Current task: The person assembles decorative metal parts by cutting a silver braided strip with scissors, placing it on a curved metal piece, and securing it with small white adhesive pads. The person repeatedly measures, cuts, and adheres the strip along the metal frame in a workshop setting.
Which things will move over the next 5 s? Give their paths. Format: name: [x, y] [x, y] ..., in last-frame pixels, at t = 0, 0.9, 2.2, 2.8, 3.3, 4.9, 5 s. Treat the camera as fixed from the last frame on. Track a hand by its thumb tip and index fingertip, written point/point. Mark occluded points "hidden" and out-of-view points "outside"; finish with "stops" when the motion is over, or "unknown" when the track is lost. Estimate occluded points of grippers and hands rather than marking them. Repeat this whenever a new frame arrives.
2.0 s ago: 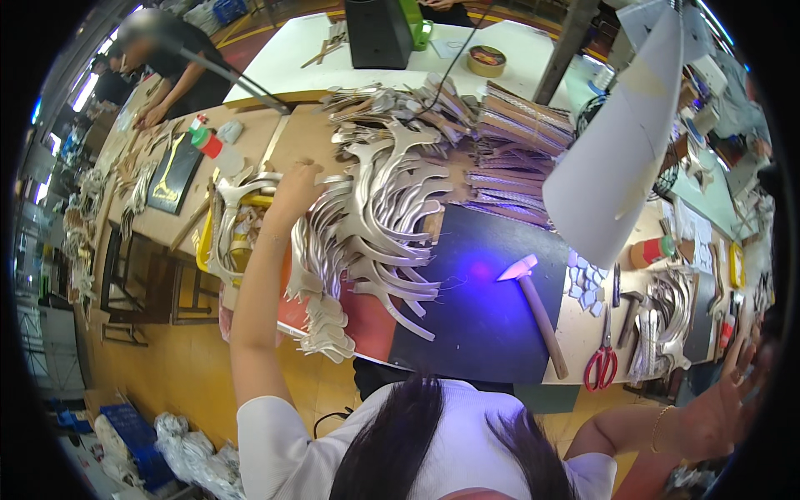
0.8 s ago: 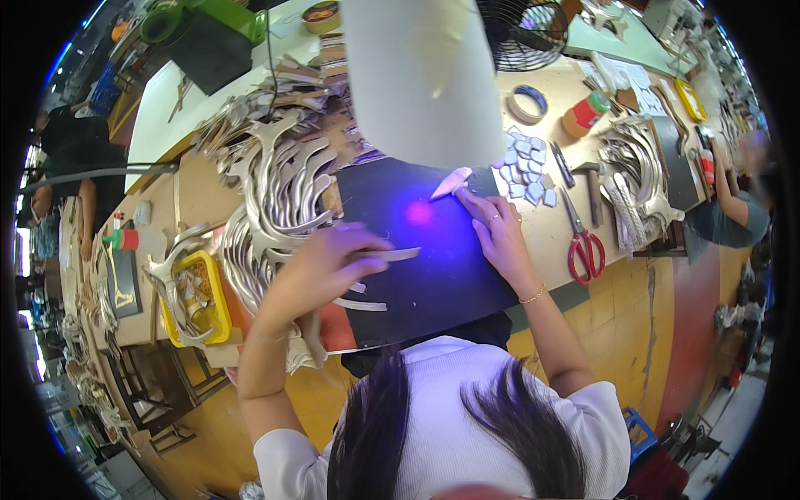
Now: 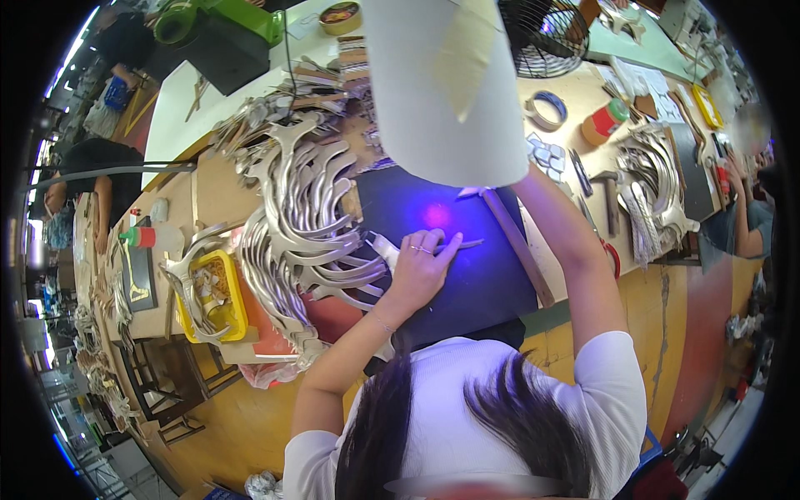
red-handled scissors: [605, 247] [605, 247] [577, 292] [505, 296] [504, 295] [516, 316] [516, 316]
curved silver piece with buckle: [395, 259] [408, 269] stops
silver braided strip: hidden [403, 198] [461, 217] [441, 213] [447, 213] stops
left hand: [449, 255]/[460, 235] [434, 207]/[444, 197] [467, 222]/[469, 210] [463, 231]/[463, 218] [467, 228]/[466, 216] [453, 225]/[464, 220] [452, 222]/[464, 219]
right hand: [453, 121]/[449, 108] [451, 217]/[449, 202] [566, 294]/[566, 282] [496, 328]/[486, 297] [492, 322]/[498, 310] [513, 356]/[526, 335] [508, 354]/[527, 333]

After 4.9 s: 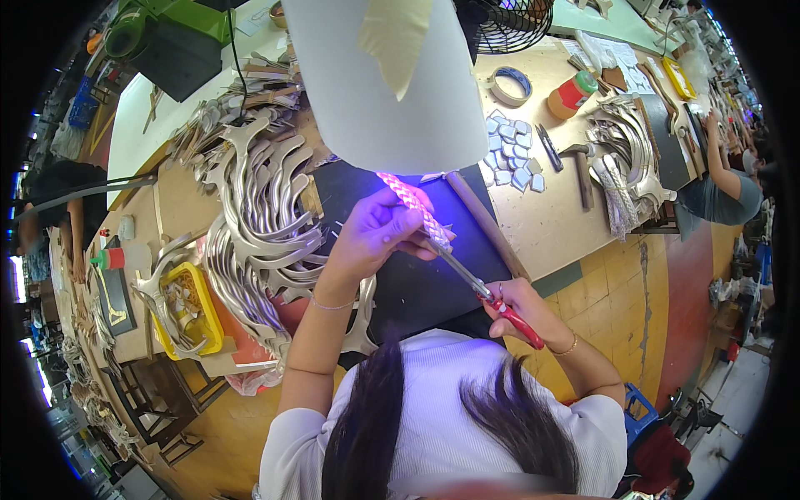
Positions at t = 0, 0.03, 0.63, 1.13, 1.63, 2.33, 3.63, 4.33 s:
red-handled scissors: [491, 297] [491, 298] [508, 278] [559, 235] [555, 233] [564, 234] stops
hammer with shiny head and wooden handle: [482, 217] [482, 217] [482, 217] [482, 217] [482, 217] [486, 210] [497, 202] [497, 202]
silver braided strip: [411, 201] [412, 201] [411, 189] [368, 222] [413, 241] [419, 216] [386, 221] [387, 218]
left hand: [414, 209]/[426, 202] [413, 205]/[427, 201] [401, 181]/[411, 180] [408, 212]/[411, 204] [392, 251]/[411, 223] [439, 220]/[437, 207] [417, 221]/[427, 206] [417, 215]/[429, 203]
right hand: [492, 340]/[504, 314] [486, 338]/[505, 313] [486, 311]/[510, 291] [558, 253]/[574, 241] [557, 252]/[571, 240] [493, 242]/[499, 220] [435, 261]/[438, 222] [434, 257]/[436, 218]

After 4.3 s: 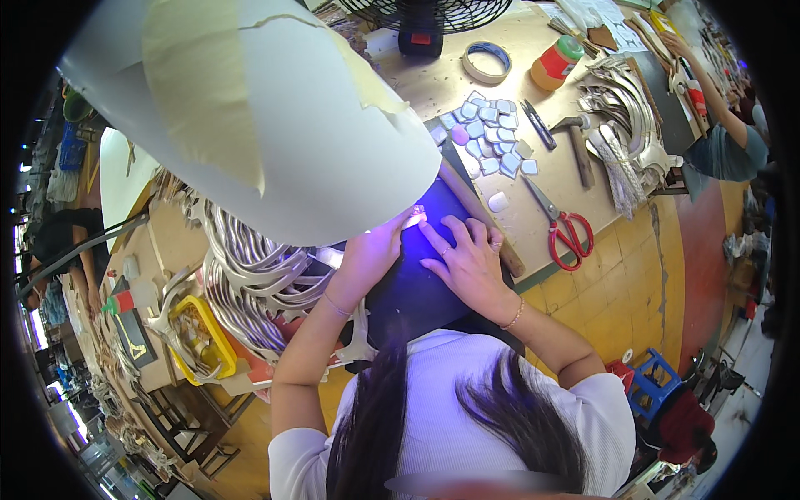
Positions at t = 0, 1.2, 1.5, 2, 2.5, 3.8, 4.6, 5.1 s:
hammer with shiny head and wooden handle: [476, 207] [476, 207] [476, 207] hidden hidden hidden hidden [489, 242]
silver braided strip: [372, 231] [366, 233] [360, 234] stops
small white adhesive pad: [498, 201] [500, 203] [501, 192] [426, 215] hidden hidden hidden [423, 214]
left hand: [404, 223]/[415, 209] [412, 229]/[416, 209] [414, 227]/[419, 209] [418, 223]/[420, 205] [419, 228]/[419, 211] [418, 233]/[416, 209] [413, 231]/[412, 212] [419, 226]/[418, 211]
right hand: [428, 263]/[424, 224] [509, 208]/[500, 200] [494, 197]/[495, 185] [441, 219]/[442, 211] [436, 216]/[432, 198] [445, 205]/[439, 200] [448, 215]/[436, 206] [451, 186]/[448, 160]

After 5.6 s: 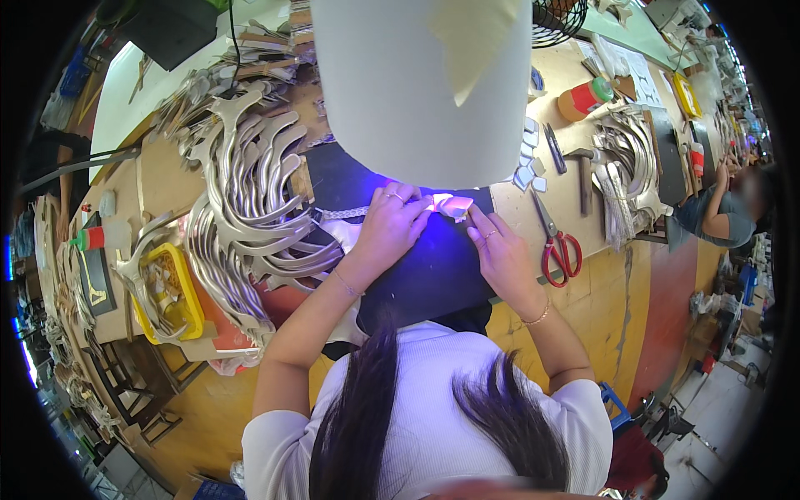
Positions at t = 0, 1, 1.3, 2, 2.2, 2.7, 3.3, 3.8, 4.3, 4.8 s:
red-handled scissors: [556, 242] [556, 242] [556, 242] [556, 242] [556, 242] [556, 242] [552, 237] [580, 220] [401, 278] [394, 276]
hammer with shiny head and wooden handle: [485, 236] [485, 230] [496, 231] [510, 207] [480, 240] [498, 241] [485, 270] stops
curved silver piece with buckle: [348, 236] [348, 236] [348, 236] [348, 236] [348, 236] [345, 237] [356, 252] [345, 270] [338, 271] [340, 265]
silver braided strip: [364, 211] [363, 211] [363, 210] [364, 210] [362, 211] [377, 210] [365, 210] [342, 236] [342, 261] [354, 268]
small white adhesive pad: [441, 201] [441, 201] [441, 201] [441, 201] [441, 201] [446, 205] [433, 201] [355, 175] [310, 195] [308, 194]
left hand: [426, 216]/[427, 203] [426, 214]/[425, 204] [426, 213]/[424, 205] [426, 215]/[422, 206] [425, 214]/[422, 205] [420, 214]/[415, 194] [408, 215]/[402, 203] [347, 185]/[355, 180] [316, 207]/[320, 196] [319, 209]/[320, 198]
right hand: [473, 229]/[470, 199] [470, 216]/[466, 188] [468, 204]/[464, 178] [475, 200]/[471, 174] [466, 227]/[463, 194] [480, 237]/[482, 207] [555, 257]/[564, 233] [576, 237]/[588, 222] [391, 300]/[399, 287] [387, 301]/[402, 289]

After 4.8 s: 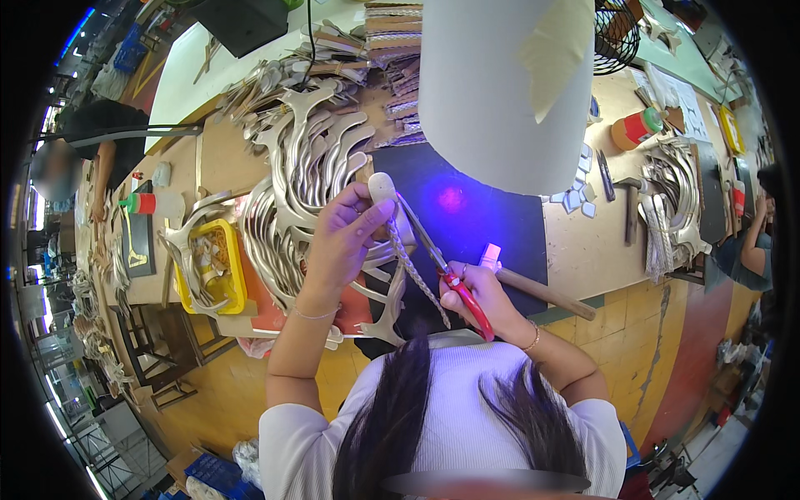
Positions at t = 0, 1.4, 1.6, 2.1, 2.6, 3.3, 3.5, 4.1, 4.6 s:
red-handled scissors: [450, 275] [561, 249] [606, 248] [609, 247] [611, 255] stops
hammer with shiny head and wooden handle: [531, 286] [531, 286] [531, 286] [531, 286] [531, 286] [531, 286] [531, 286] [522, 283] [550, 273]
curved silver piece with buckle: [398, 260] [408, 267] [413, 261] [403, 248] [406, 262] [411, 247] [406, 241] [405, 237] [385, 181]
silver braided strip: [410, 265] [416, 242] [456, 240] [456, 228] [458, 234] [455, 206] [446, 203] [441, 195] [472, 191]
small white adhesive pad: [381, 187] [450, 194] [505, 206] [495, 202] [511, 214] [493, 185] [491, 186] [493, 189] [534, 211]
left hand: [384, 205]/[386, 196] [439, 214]/[435, 190] [466, 223]/[463, 190] [445, 249]/[444, 224] [441, 259]/[443, 238] [449, 218]/[448, 209] [436, 210]/[439, 197] [395, 243]/[433, 222] [413, 194]/[426, 176]
right hand: [437, 300]/[451, 293] [530, 256]/[551, 250] [594, 264]/[613, 251] [590, 262]/[606, 248] [497, 306]/[500, 280] [469, 497]/[446, 491] outside [508, 287]/[505, 258] [537, 270]/[544, 251]

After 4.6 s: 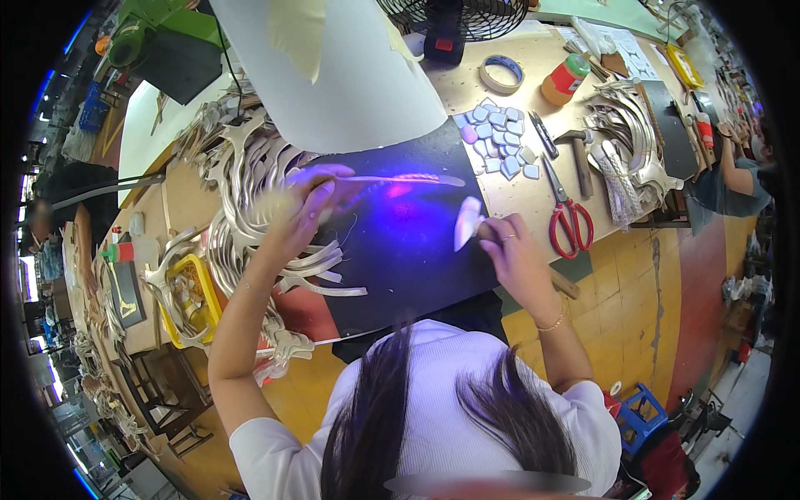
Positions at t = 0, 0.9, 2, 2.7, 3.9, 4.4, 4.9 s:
hammer with shiny head and wooden handle: [502, 244] [496, 252] [517, 230] [511, 224] [499, 241] [492, 233] [509, 233]
curved silver piece with buckle: [312, 187] [370, 257] [366, 250] [365, 243] stops
silver braided strip: [394, 179] [413, 263] [409, 254] [408, 246] stops
small white adhesive pad: [452, 181] [457, 228] [451, 208] [452, 202] [454, 206] [453, 205] [456, 211]
left hand: [336, 193]/[349, 175] [375, 257]/[378, 249] [375, 252]/[369, 243] [358, 231]/[368, 234] stops
right hand: [486, 243]/[489, 222] [473, 245]/[469, 217] [504, 227]/[503, 196] [497, 214]/[494, 187] [478, 232]/[472, 200] [475, 221]/[470, 187] [486, 229]/[487, 196]

